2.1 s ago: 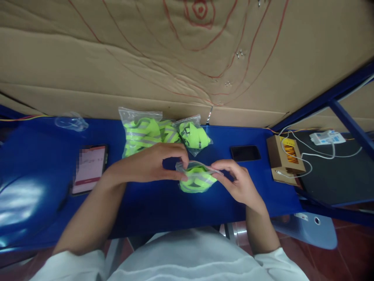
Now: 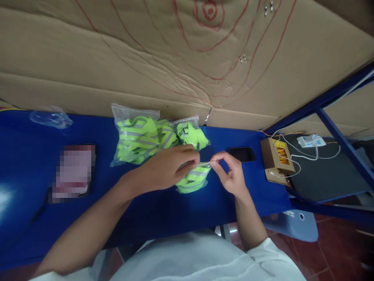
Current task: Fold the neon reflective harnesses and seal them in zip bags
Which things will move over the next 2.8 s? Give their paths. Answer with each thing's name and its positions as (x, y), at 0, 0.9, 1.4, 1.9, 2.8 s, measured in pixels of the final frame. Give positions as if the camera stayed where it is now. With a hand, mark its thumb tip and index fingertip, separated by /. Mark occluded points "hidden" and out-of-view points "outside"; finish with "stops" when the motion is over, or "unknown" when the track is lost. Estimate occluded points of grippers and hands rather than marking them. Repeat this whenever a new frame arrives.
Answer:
left hand: (196, 164)/(195, 170) (202, 160)/(201, 160) (203, 159)/(202, 161) (204, 160)/(205, 162) (200, 160)/(198, 162)

